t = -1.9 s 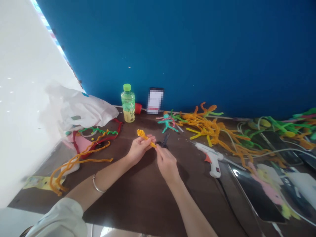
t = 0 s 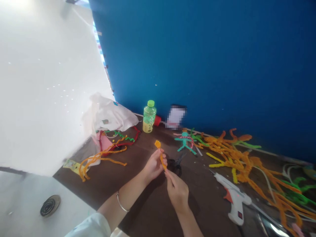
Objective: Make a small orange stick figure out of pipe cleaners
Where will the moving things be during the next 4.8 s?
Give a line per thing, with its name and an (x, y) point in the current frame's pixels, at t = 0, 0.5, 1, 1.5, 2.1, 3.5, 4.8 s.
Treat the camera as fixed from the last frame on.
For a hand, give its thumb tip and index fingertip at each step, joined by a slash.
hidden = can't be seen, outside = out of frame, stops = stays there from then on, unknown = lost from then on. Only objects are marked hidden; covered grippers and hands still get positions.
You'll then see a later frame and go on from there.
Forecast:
orange pipe cleaner figure with coiled head: (161, 154) (159, 153) (160, 154) (159, 152) (162, 144) (164, 150) (172, 155)
wavy orange pipe cleaner: (98, 157) (98, 157) (90, 161) (104, 135) (130, 143) (163, 179) (186, 167)
left hand: (161, 150)/(162, 152) (161, 148)/(162, 150) (161, 150)/(163, 152) (161, 149)/(161, 150) (161, 146)/(164, 148) (165, 150)/(164, 153) (169, 158)/(171, 155)
right hand: (167, 176)/(164, 170) (139, 183)/(133, 177) (99, 156)/(93, 156) (114, 137)/(107, 135) (135, 143)/(134, 143) (160, 176)/(159, 176) (176, 167)/(171, 165)

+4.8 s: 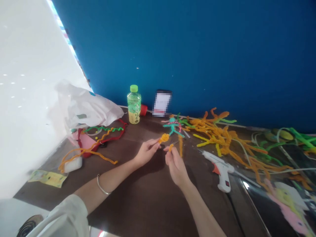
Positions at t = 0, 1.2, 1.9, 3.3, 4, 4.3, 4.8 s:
orange pipe cleaner figure with coiled head: (162, 140) (168, 149) (168, 147) (163, 144) (167, 147) (166, 148) (159, 150)
wavy orange pipe cleaner: (178, 149) (180, 153) (181, 150) (185, 151) (180, 149) stops
left hand: (159, 144)/(161, 141) (163, 147)/(164, 149) (164, 149)/(164, 148) (164, 149)/(162, 150) (165, 151)/(161, 150) (162, 148)/(159, 150) (160, 145)/(159, 148)

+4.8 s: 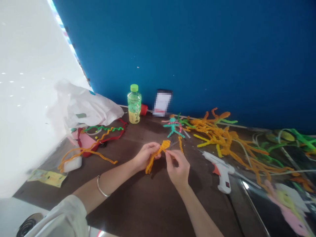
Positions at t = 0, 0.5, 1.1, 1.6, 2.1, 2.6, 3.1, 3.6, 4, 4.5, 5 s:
orange pipe cleaner figure with coiled head: (159, 151) (158, 151) (158, 151) (162, 157) (166, 155) (149, 155) (152, 145) (157, 148) (160, 152) (160, 152) (162, 146)
wavy orange pipe cleaner: (182, 150) (181, 149) (179, 147) (182, 142) (175, 131) (168, 129) (183, 143) (188, 174) (182, 168) (183, 168) (190, 174)
left hand: (160, 145)/(159, 148) (160, 146)/(158, 148) (159, 145)/(160, 149) (163, 151)/(160, 155) (165, 150)/(164, 154) (155, 141)/(152, 145) (154, 139)/(152, 142) (157, 142)/(157, 144) (159, 145)/(158, 147) (160, 145)/(158, 146) (163, 148)/(164, 146)
right hand: (168, 154)/(165, 153) (167, 154)/(165, 155) (167, 154)/(165, 154) (172, 154)/(170, 157) (167, 145)/(169, 149) (154, 146)/(152, 148) (160, 144)/(159, 146) (161, 146)/(161, 147) (163, 148)/(162, 149) stops

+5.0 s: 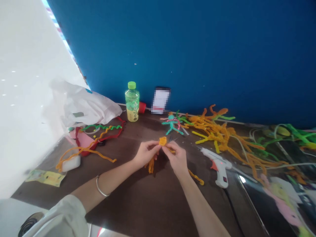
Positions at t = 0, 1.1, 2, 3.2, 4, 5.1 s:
orange pipe cleaner figure with coiled head: (161, 144) (158, 144) (152, 139) (148, 136) (151, 140) (147, 141)
wavy orange pipe cleaner: (188, 170) (185, 172) (173, 160) (185, 154) (190, 165) (172, 150)
left hand: (161, 145)/(163, 144) (159, 143)/(158, 147) (154, 137)/(152, 140) (150, 132)/(147, 135) (152, 135)/(149, 138) (147, 141)/(151, 132)
right hand: (163, 146)/(162, 148) (160, 147)/(162, 148) (163, 147)/(159, 144) (198, 160)/(190, 158) (222, 177)/(202, 166) outside/(311, 148)

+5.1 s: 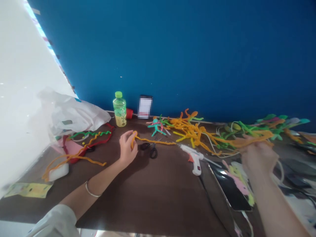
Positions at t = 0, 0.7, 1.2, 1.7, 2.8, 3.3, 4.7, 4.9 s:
orange pipe cleaner figure with coiled head: (133, 140) (126, 136) stops
twisted forked orange pipe cleaner: (253, 139) (155, 140) (154, 148) (151, 148) (159, 147) (168, 144) (167, 166) (169, 161)
left hand: (134, 142)/(137, 133) (144, 148)/(146, 147) (147, 146)/(148, 153) (142, 140)/(142, 147) (144, 153)/(151, 146) (147, 155)/(149, 156) (140, 150)/(148, 142) (141, 147)/(145, 138)
right hand: (246, 139)/(242, 135) (153, 145)/(151, 150) (153, 148)/(152, 152) (156, 147)/(153, 150) (154, 149)/(155, 144) (165, 143)/(162, 142) (169, 142)/(160, 143) (184, 144)/(174, 145)

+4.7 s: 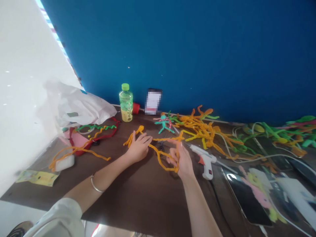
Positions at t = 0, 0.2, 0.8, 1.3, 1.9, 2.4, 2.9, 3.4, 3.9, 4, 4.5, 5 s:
twisted forked orange pipe cleaner: (174, 167) (178, 163) (171, 163) (163, 179) (165, 174) (161, 171) (156, 167) (140, 159) (142, 158) (142, 158) (140, 157) (156, 150)
left hand: (146, 147)/(154, 139) (147, 144)/(152, 135) (149, 138)/(151, 138) (154, 146)/(155, 146) (155, 147)/(155, 149) (158, 151)/(159, 150) (156, 152)/(159, 150) (150, 149)/(158, 142) (154, 150)/(159, 147) (155, 151)/(158, 149) (157, 146)/(154, 155) (153, 152)/(156, 149)
right hand: (179, 142)/(168, 142) (197, 145)/(185, 145) (181, 141)/(168, 143) (156, 150)/(152, 152) (153, 154)/(156, 154) (157, 150)/(158, 153) (156, 149)/(155, 149) (164, 144)/(164, 148) (164, 148)/(165, 149) (163, 148)/(165, 148) (166, 151)/(162, 153) (165, 145)/(165, 157)

